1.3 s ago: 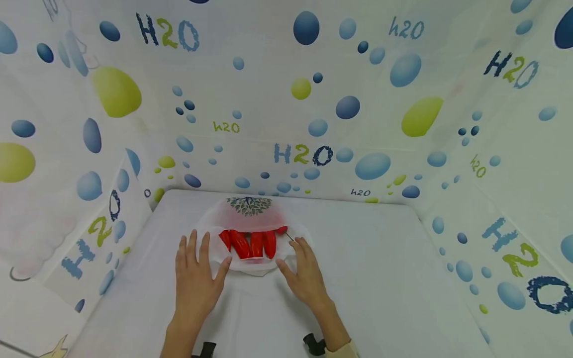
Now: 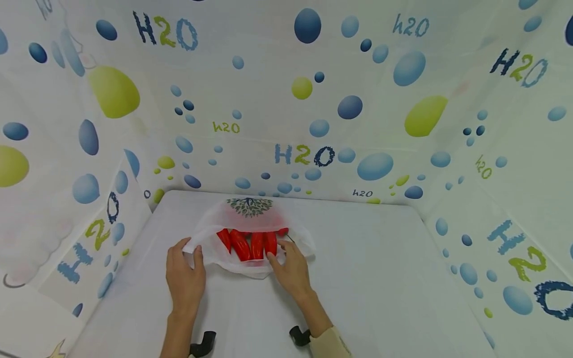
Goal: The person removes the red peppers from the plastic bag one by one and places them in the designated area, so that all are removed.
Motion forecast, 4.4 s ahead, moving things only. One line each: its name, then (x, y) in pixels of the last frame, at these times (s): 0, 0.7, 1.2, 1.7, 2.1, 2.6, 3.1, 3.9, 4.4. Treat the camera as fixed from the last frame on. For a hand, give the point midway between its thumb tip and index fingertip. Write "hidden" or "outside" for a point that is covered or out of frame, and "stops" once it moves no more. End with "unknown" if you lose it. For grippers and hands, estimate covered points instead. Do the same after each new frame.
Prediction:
red pepper: (270, 244) (270, 244) (270, 244) (269, 240) (272, 240) (276, 236) (281, 235) (296, 234) (307, 231)
left hand: (187, 244) (194, 243) (198, 244) stops
right hand: (267, 247) (266, 244) (264, 247) (265, 250) (269, 248) (273, 246) (278, 247) (292, 244) (302, 241)

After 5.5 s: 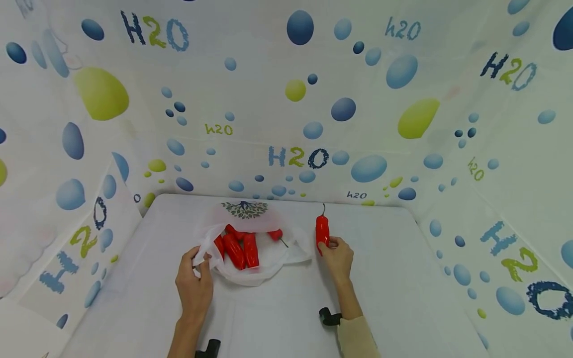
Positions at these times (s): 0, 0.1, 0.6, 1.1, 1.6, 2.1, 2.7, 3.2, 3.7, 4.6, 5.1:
right hand: (318, 241) (319, 242) (322, 241) (322, 241) (324, 242) (329, 239) (325, 232) (308, 231) (287, 236) (259, 247) (251, 253)

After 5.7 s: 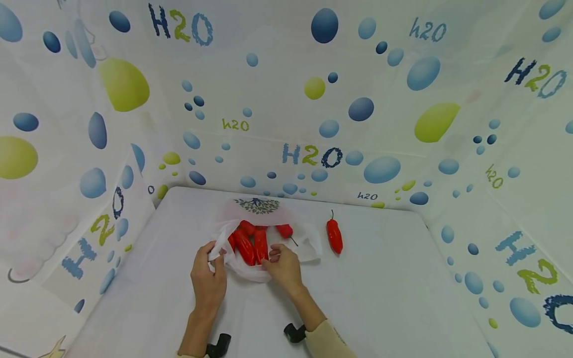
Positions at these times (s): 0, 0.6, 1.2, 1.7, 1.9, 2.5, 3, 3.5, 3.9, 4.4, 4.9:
red pepper: (261, 246) (260, 246) (261, 246) (262, 245) (262, 244) (264, 245) (266, 240) (269, 238) (274, 237) (284, 232) (301, 227)
right hand: (260, 254) (257, 258) (258, 257) (259, 255) (259, 254) (261, 252) (264, 250) (268, 247) (274, 246) (283, 242) (298, 236)

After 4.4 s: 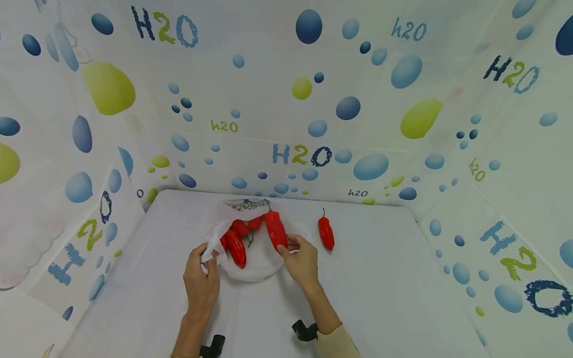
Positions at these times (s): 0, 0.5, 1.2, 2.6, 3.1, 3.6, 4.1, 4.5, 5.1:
red pepper: (276, 231) (292, 226) (322, 225) (340, 227) stops
right hand: (275, 241) (290, 235) (317, 232) (336, 237) stops

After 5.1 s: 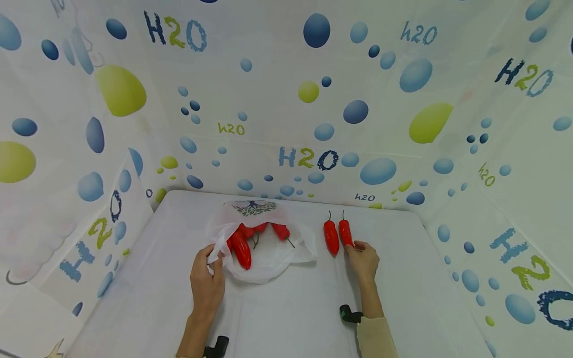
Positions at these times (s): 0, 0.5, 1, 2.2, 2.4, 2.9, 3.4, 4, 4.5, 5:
right hand: (345, 244) (343, 237) (329, 231) (276, 245) (269, 247) (258, 253) (250, 255) (243, 257) stops

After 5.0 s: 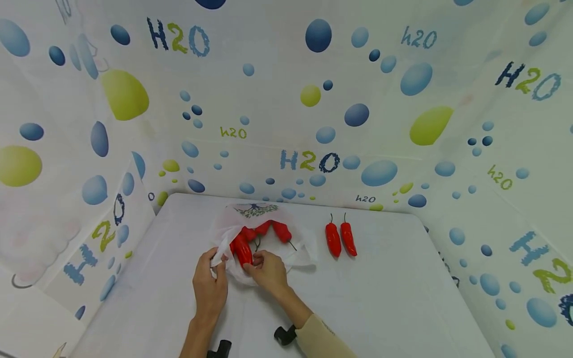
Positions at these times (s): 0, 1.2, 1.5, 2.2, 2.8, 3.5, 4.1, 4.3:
red pepper: (243, 253) (246, 253) (247, 251) (254, 247) (261, 246) (269, 244) (277, 246) (280, 245)
right hand: (243, 261) (247, 263) (249, 262) (254, 259) (259, 257) (269, 259) (275, 259) (278, 259)

